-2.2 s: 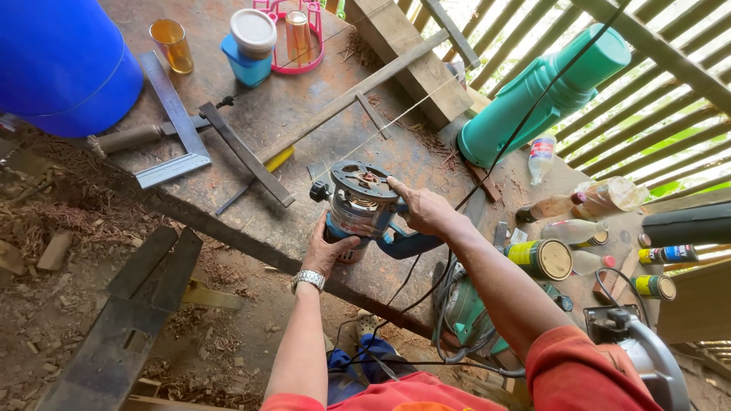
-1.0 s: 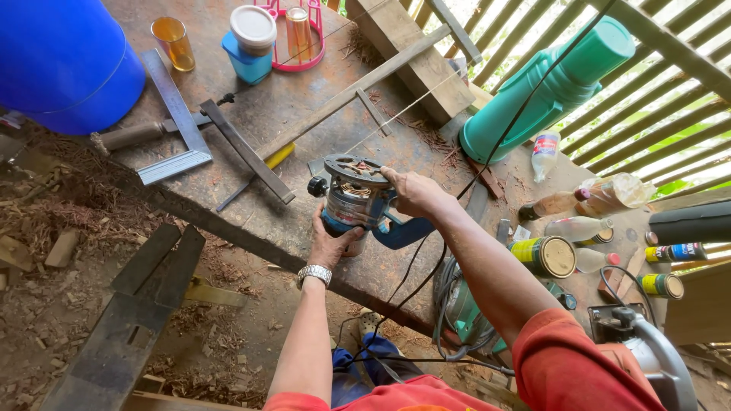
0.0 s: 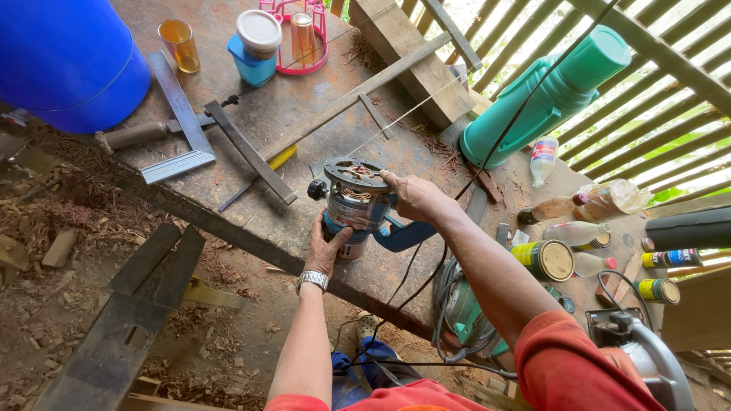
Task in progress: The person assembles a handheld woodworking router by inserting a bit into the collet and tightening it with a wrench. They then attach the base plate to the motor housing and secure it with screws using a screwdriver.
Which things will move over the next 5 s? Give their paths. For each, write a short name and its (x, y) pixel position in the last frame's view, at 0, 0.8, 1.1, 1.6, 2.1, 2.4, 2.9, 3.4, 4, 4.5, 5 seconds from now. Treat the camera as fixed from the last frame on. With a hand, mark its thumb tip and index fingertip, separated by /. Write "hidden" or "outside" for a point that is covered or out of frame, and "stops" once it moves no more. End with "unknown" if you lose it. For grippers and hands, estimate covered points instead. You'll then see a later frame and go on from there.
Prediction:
blue and silver handheld router: (355, 202) (358, 205) (353, 209) (356, 201) (356, 203) (354, 206) (360, 214) (367, 217) (362, 213) (355, 200) (351, 200)
left hand: (349, 231)/(324, 204) (329, 217)/(319, 209) (318, 219)/(323, 209) (354, 235)/(323, 203) (314, 188)/(315, 172) (312, 195)/(313, 181) (364, 252)/(321, 217) (334, 230)/(330, 217) (345, 237)/(326, 212) (357, 235)/(319, 205) (359, 230)/(321, 208)
right hand: (400, 204)/(382, 168) (402, 205)/(385, 172) (402, 202)/(383, 173) (400, 212)/(388, 170) (403, 211)/(389, 168) (399, 207)/(380, 166) (401, 224)/(390, 180) (405, 231)/(399, 188) (400, 224)/(394, 180) (390, 210)/(379, 177) (389, 193)/(388, 181)

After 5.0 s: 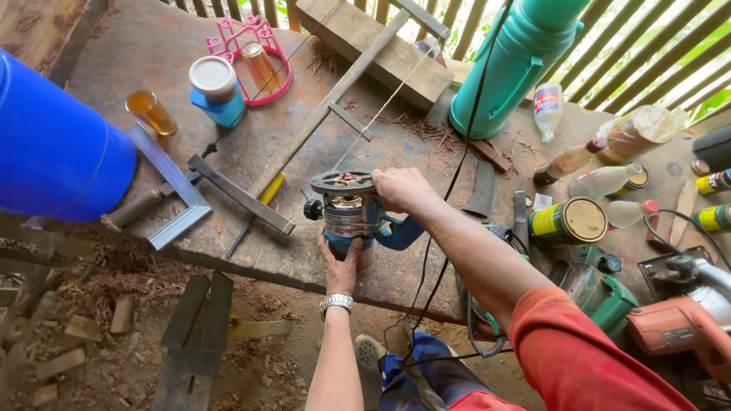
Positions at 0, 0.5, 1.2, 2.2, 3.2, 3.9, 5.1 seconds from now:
blue and silver handheld router: (348, 210) (351, 207) (360, 216) (372, 260) (374, 258) (371, 262) (369, 255)
left hand: (360, 241)/(322, 223) (365, 240)/(324, 222) (321, 223)/(316, 195) (341, 268)/(329, 266) (338, 270)/(327, 260) (336, 265)/(328, 262) (330, 242)/(328, 241)
right hand: (386, 195)/(383, 183) (391, 193)/(388, 183) (404, 200)/(388, 174) (419, 260)/(400, 213) stops

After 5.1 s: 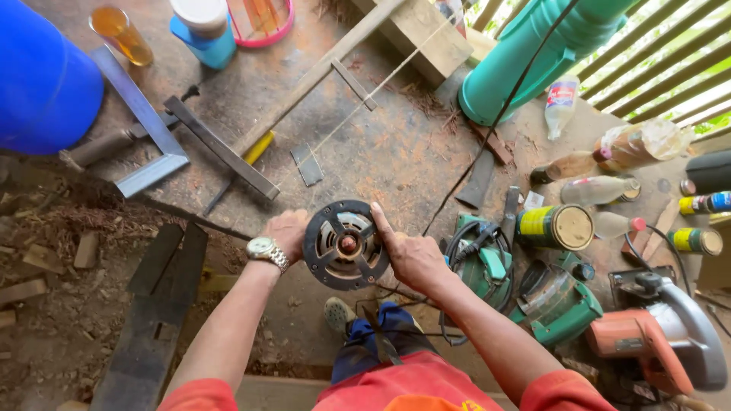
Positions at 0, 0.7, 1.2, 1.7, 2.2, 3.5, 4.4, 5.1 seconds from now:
blue and silver handheld router: (348, 244) (345, 246) (345, 244) (341, 250) (329, 262) (337, 254) stops
left hand: (309, 226)/(307, 224) (308, 237)/(300, 234) (312, 233)/(311, 221) (331, 300)/(296, 269) (345, 306)/(325, 297) (361, 278)/(376, 286) stops
right hand: (398, 254)/(381, 208) (393, 253)/(381, 206) (394, 251)/(381, 202) (387, 290)/(389, 254) (367, 309)/(370, 295) (365, 314)/(367, 304) stops

